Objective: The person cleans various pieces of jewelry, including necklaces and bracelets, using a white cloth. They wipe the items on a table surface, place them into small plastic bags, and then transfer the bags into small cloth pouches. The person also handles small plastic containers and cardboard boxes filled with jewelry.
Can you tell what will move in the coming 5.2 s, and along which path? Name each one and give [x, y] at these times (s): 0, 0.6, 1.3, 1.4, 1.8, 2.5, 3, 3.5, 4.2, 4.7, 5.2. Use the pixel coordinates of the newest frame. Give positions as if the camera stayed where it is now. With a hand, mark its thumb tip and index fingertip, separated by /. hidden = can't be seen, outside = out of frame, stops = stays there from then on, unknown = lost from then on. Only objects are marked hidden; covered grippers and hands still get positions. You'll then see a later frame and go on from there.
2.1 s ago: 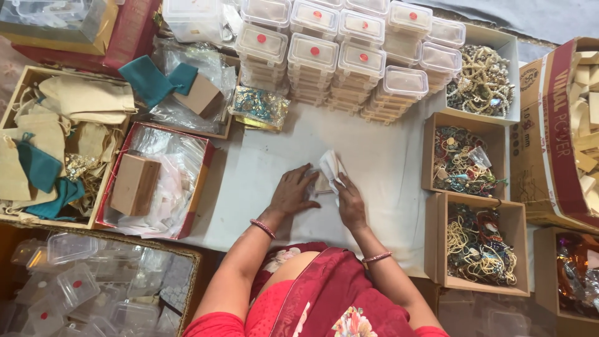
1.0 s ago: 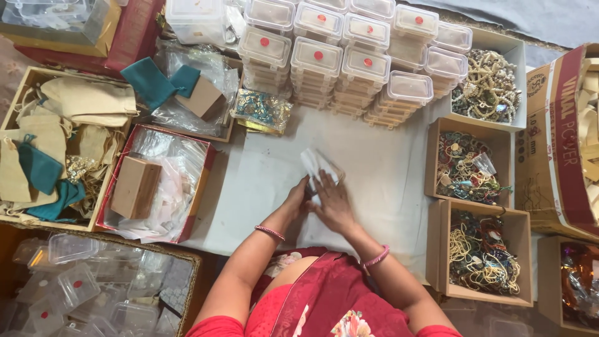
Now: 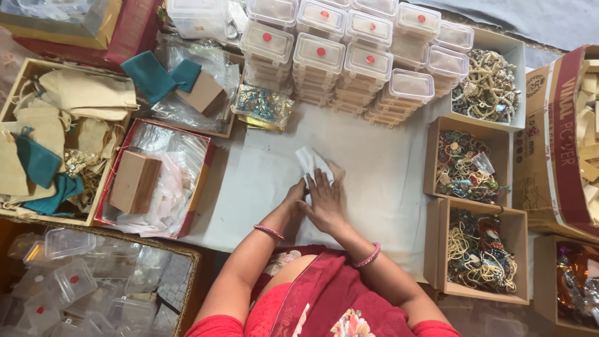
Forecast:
white cloth: [313, 164] [319, 157] [338, 168] [333, 174] [312, 181] [359, 163] [401, 177] [401, 177] [337, 184] [374, 173] [382, 186]
small clear plastic container: [309, 184] [315, 178] [319, 171] [317, 170] [317, 191] [335, 183] [333, 186] [338, 189] [330, 197] [344, 199] [412, 95]
left hand: [306, 174]/[315, 175] [313, 173]/[323, 179] [309, 173]/[318, 182] [307, 173]/[316, 181] [324, 197]/[317, 182] [327, 196]/[324, 178] [322, 195]/[325, 179] [320, 193]/[331, 182] [329, 207]/[324, 175] [337, 216]/[333, 178] [335, 207]/[331, 177]
right hand: [301, 200]/[312, 172] [307, 188]/[316, 166] [326, 183]/[339, 169] [323, 196]/[330, 177] [332, 196]/[322, 187] [378, 188]/[375, 179] [338, 198]/[347, 175] [345, 190]/[354, 170] [334, 209]/[330, 198] [352, 208]/[355, 182] [407, 110]/[422, 81]

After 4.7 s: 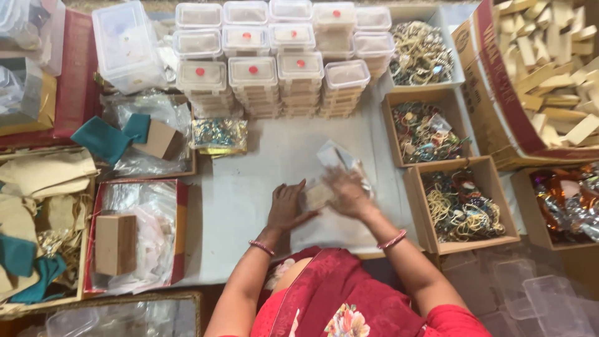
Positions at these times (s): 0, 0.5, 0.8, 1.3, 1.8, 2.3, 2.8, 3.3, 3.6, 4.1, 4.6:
white cloth: [341, 163] [350, 174] stops
small clear plastic container: [317, 196] [342, 82] [345, 43] stops
cream-gold bead strands: [445, 210] [445, 210] [445, 210] [445, 210] [445, 210] [445, 210] [445, 210] [445, 210] [480, 220] [475, 222] [483, 206]
left hand: [317, 214]/[303, 180] [314, 206]/[301, 179] [315, 199]/[304, 174] [319, 199]/[310, 175] [316, 204]/[307, 179] [315, 202]/[309, 180] [314, 201]/[310, 182] [314, 203]/[312, 189] stops
right hand: [330, 201]/[325, 176] [347, 97]/[349, 67] [352, 55]/[345, 30] [350, 67]/[350, 45] [471, 167]/[475, 157] [455, 195]/[459, 190] [473, 189]/[475, 181] [461, 211]/[463, 205] [476, 203]/[484, 198] [475, 197]/[474, 193] [483, 186]/[481, 181]

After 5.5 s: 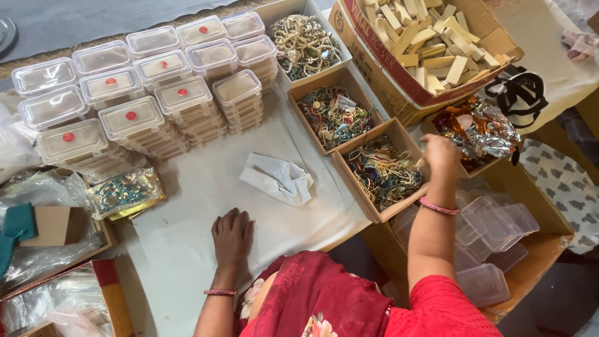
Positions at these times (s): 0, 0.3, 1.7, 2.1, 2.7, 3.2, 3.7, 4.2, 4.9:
white cloth: [277, 179] [277, 179] [277, 179] [277, 179] [277, 179] [277, 179] [277, 179] [274, 167] [233, 201]
thin beaded necklace: hidden hidden [399, 136] [300, 196] [259, 218] [224, 230] [216, 233] [241, 208] [220, 225]
cream-gold bead strands: [402, 171] [348, 180] stops
red thread bracelet: hidden hidden hidden hidden [335, 187] [323, 195] hidden hidden hidden
left hand: [250, 223]/[243, 213] [249, 223]/[243, 215] [247, 224]/[240, 214] [276, 226]/[256, 195] [218, 221]/[224, 223] [198, 228]/[205, 227] [218, 216]/[209, 204] [218, 213]/[213, 205] [203, 242]/[194, 236]
right hand: [426, 153]/[420, 144] [369, 149]/[368, 146] [422, 112]/[420, 109] [293, 177]/[287, 170] [295, 198]/[295, 187] [326, 185]/[323, 183] [305, 175]/[304, 161] [288, 178]/[284, 172] [250, 209]/[244, 206]

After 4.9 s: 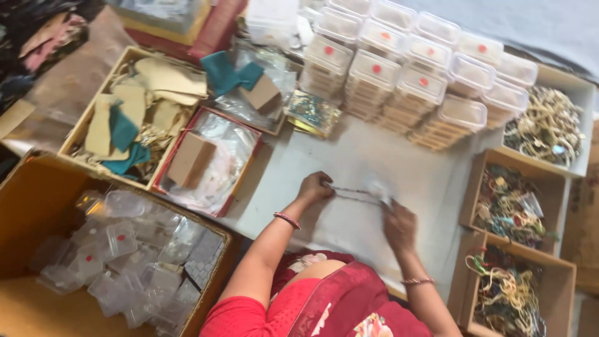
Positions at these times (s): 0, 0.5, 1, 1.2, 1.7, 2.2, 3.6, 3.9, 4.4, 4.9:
white cloth: [379, 190] [331, 169] [418, 177] [342, 175] [398, 179] [409, 174] [400, 179] [339, 176] [427, 189] [423, 197]
thin beaded necklace: [352, 194] [363, 190] [362, 189] [365, 193] [358, 192] [360, 188] [359, 192] [359, 192] [350, 195] [361, 196]
left hand: [331, 192]/[329, 182] [328, 184]/[327, 177] [336, 185]/[332, 183] [335, 184]/[331, 178] [330, 188]/[326, 181] [330, 187]/[323, 182] [330, 186]/[323, 185] [328, 186]/[321, 183] [325, 184]/[322, 174] [356, 188]/[359, 179]
right hand: [387, 208]/[385, 202] [349, 194]/[342, 179] [404, 204]/[404, 187] [361, 201]/[352, 186] [384, 202]/[386, 191] [406, 206]/[405, 188] [402, 207]/[398, 189] [359, 199]/[351, 183] [422, 213]/[420, 195] [391, 208]/[387, 200]

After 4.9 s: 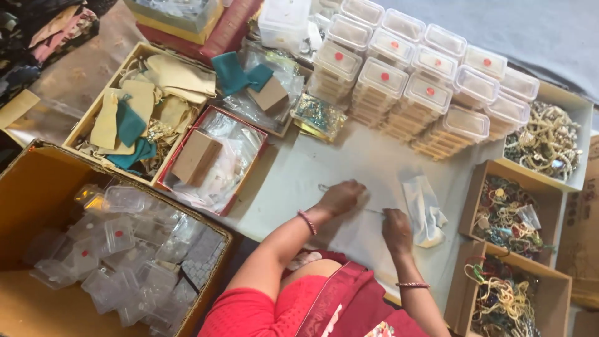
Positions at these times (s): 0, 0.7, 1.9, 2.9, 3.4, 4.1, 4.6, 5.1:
white cloth: [423, 211] [392, 157] [373, 190] [420, 196] [326, 171] [463, 201] stops
thin beaded necklace: [360, 206] [351, 188] [344, 191] [352, 190] [361, 192] [348, 192] [368, 200] [380, 201]
left hand: [356, 198]/[360, 189] [306, 185]/[309, 170] [295, 183]/[296, 170] [296, 185]/[295, 169] [293, 182]/[294, 172] [306, 183]/[303, 179] [327, 193]/[326, 186] [336, 195]/[342, 198]
right hand: [390, 220]/[386, 211] [395, 189]/[390, 171] [381, 215]/[372, 199] [412, 220]/[413, 205] [339, 196]/[328, 183] [382, 194]/[386, 176] [344, 193]/[343, 190] [349, 190]/[347, 187]

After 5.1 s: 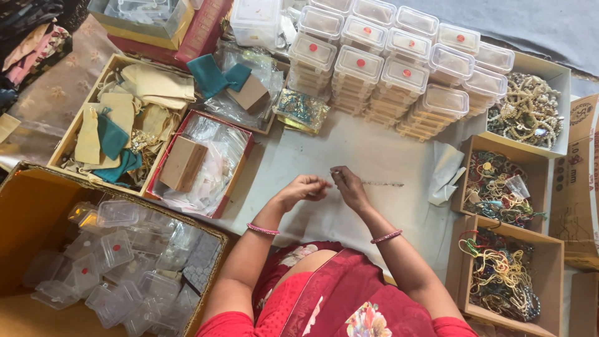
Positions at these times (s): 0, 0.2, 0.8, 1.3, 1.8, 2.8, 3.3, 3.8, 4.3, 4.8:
white cloth: [446, 173] [446, 173] [446, 173] [446, 173] [446, 173] [446, 173] [424, 162] [320, 196] [423, 167] [423, 167]
thin beaded necklace: [365, 183] [351, 188] [323, 176] [326, 174] [333, 181] [333, 177] [323, 186] [318, 183] [359, 191] [359, 200]
left hand: [321, 182]/[328, 184] [313, 162]/[321, 162] [319, 163]/[325, 162] [319, 167]/[327, 171] [327, 173]/[329, 185] [332, 171]/[336, 170] [315, 170]/[326, 182] [306, 166]/[320, 176] [357, 200]/[352, 189] [235, 149]/[234, 145]
right hand: [334, 175]/[332, 173] [328, 184]/[329, 183] [329, 183]/[325, 184] [335, 176]/[336, 176] [340, 180]/[339, 176] [362, 175]/[343, 175] [410, 187]/[406, 173] [335, 217]/[323, 210] [366, 184]/[356, 183] [361, 188]/[349, 191]

